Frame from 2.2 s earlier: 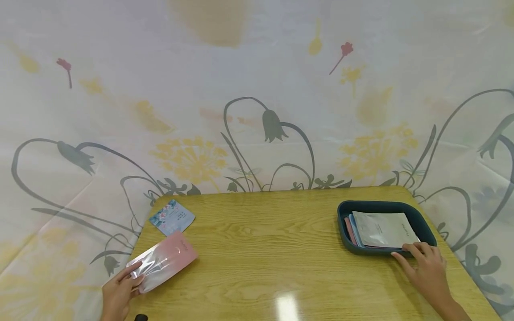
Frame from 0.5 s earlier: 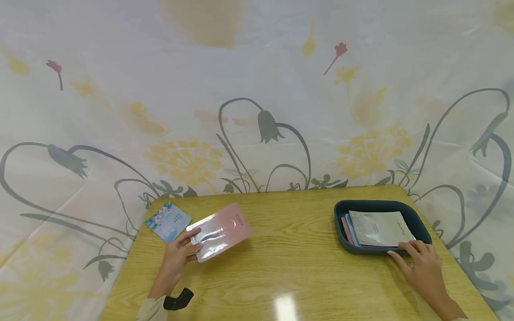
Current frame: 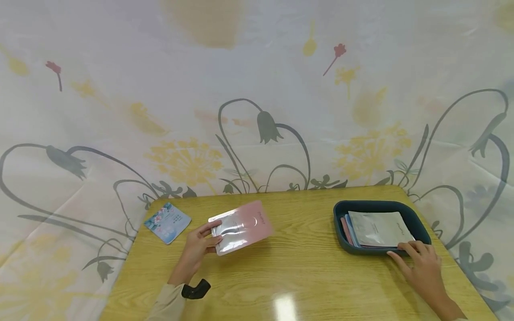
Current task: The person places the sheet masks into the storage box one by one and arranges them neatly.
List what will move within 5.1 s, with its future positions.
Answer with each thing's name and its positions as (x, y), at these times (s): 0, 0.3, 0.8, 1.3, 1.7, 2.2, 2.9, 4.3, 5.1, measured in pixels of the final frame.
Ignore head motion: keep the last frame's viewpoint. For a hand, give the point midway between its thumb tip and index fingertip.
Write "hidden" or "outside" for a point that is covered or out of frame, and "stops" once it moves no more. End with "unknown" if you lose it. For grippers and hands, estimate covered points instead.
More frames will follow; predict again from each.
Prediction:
pink and silver sheet mask packet: (241, 227) (255, 224) (279, 221) (306, 219) (323, 217) (341, 219) (369, 219) (382, 227) (381, 227)
left hand: (225, 229) (238, 224) (261, 220) (287, 216) (303, 215) (319, 214) (351, 212) (355, 218) (304, 209)

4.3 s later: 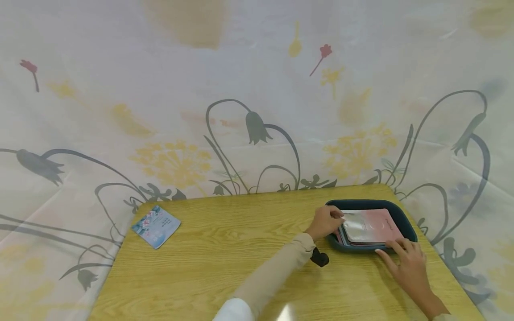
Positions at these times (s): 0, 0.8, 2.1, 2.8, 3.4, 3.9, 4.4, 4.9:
blue floral sheet mask packet: (156, 226) (156, 226) (156, 226) (156, 226) (156, 226) (155, 227) (157, 224) (173, 230)
left hand: (344, 217) (294, 209) (205, 216) (170, 225) (152, 236) stops

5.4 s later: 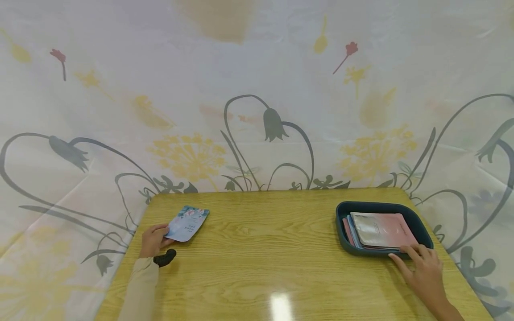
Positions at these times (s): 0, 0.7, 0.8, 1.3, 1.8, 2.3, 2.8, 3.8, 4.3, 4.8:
blue floral sheet mask packet: (186, 224) (193, 219) (196, 217) (211, 207) (238, 204) (265, 205) (290, 209) (333, 218) (357, 221) (374, 222)
left hand: (174, 225) (186, 219) (187, 217) (204, 205) (225, 203) (250, 203) (274, 206) (317, 212) (340, 213) (358, 214)

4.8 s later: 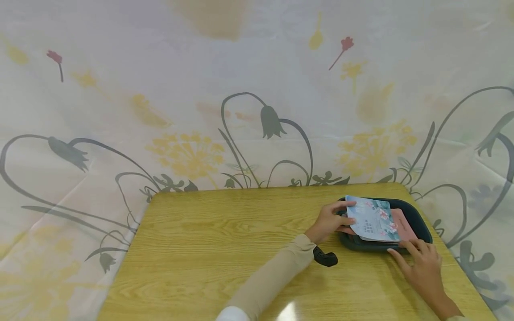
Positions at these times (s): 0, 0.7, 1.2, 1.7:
blue floral sheet mask packet: (372, 218) (378, 221) (381, 223) (381, 225)
left hand: (357, 210) (365, 216) (365, 222) (366, 230)

